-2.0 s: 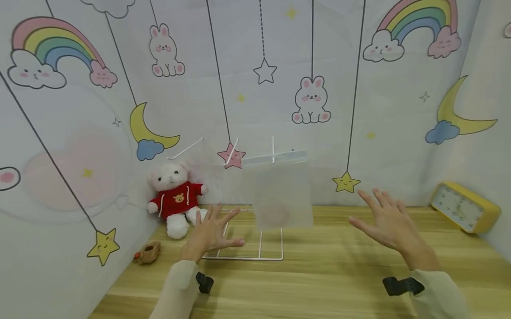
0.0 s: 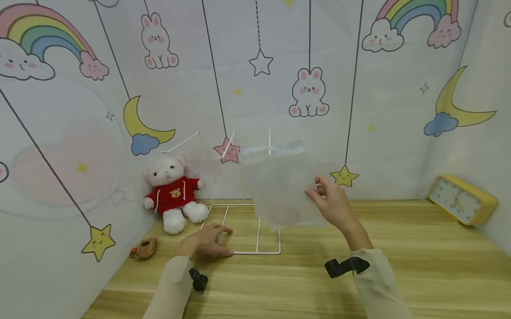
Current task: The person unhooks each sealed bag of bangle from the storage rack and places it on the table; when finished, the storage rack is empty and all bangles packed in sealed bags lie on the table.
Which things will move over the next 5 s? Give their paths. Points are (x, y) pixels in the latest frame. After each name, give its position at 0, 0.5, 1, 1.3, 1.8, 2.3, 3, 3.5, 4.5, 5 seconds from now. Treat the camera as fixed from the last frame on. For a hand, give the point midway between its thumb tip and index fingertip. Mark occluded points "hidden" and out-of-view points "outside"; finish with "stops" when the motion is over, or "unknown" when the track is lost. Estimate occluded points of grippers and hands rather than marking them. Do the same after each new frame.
sealed bag with pink bangle: (286, 187) (291, 185) (300, 184) (307, 181) (322, 171) (343, 156) (358, 167) (349, 183) (335, 212) (327, 225)
right hand: (303, 191) (308, 189) (315, 181) (323, 177) (345, 168) (379, 156) (381, 162) (358, 173) (343, 193) (334, 205)

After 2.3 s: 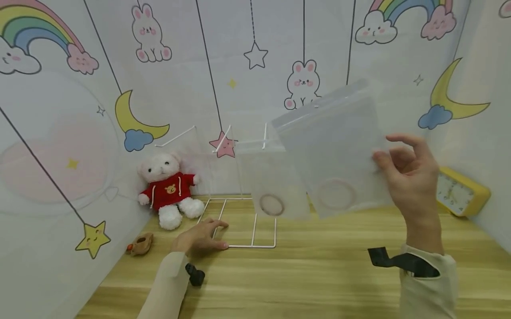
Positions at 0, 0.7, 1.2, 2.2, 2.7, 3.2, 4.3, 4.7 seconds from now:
sealed bag with pink bangle: (338, 149) (353, 161) (343, 177) (329, 207) (321, 219) (308, 225) (304, 228) (307, 233)
right hand: (373, 148) (376, 155) (353, 166) (338, 186) (330, 199) (321, 213) (322, 212) (320, 206)

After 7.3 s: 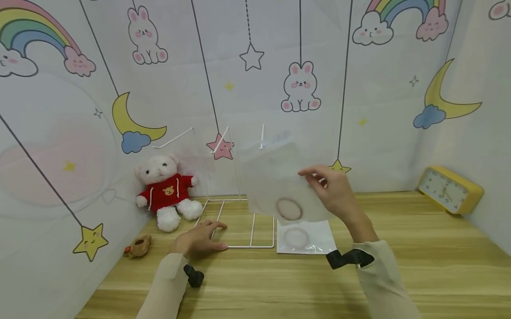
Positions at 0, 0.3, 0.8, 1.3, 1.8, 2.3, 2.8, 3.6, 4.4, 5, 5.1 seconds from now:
sealed bag with dark brown bangle: (287, 182) (295, 180) (303, 176) (324, 168) (335, 176) (336, 184) (347, 194) (354, 211) (356, 217) stops
right hand: (298, 176) (305, 171) (319, 165) (343, 159) (347, 165) (344, 172) (353, 178) (364, 193) (368, 202) (373, 208) (373, 208)

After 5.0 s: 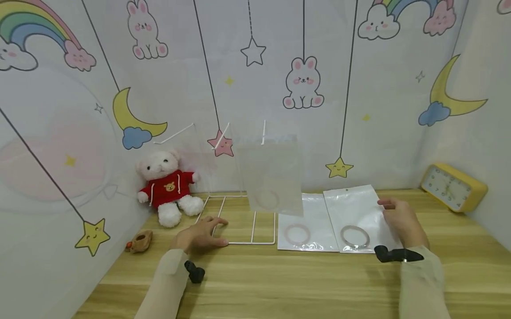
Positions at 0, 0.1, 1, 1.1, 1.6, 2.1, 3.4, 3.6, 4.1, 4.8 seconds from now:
sealed bag with pale bangle: (271, 175) (271, 175) (271, 175) (271, 175) (271, 175) (270, 178) (302, 186) (312, 182) (383, 177) (404, 190)
right hand: (375, 207) (376, 206) (349, 195) (344, 194) (316, 188) (289, 194) (311, 176) (326, 173) (388, 169) (411, 182)

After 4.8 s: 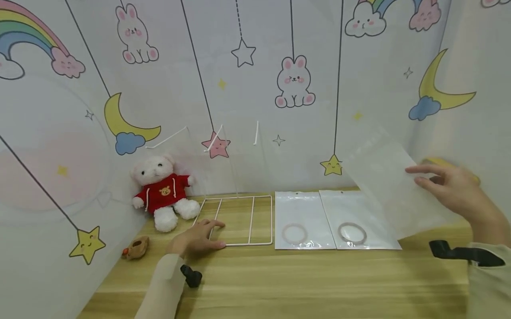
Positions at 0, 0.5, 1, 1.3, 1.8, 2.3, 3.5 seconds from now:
sealed bag with pale bangle: (395, 183) (414, 200) (416, 208) (415, 211) (408, 213) (407, 214) (405, 218)
right hand: (402, 175) (420, 184) (433, 194) (434, 201) (427, 206) (426, 209) unknown

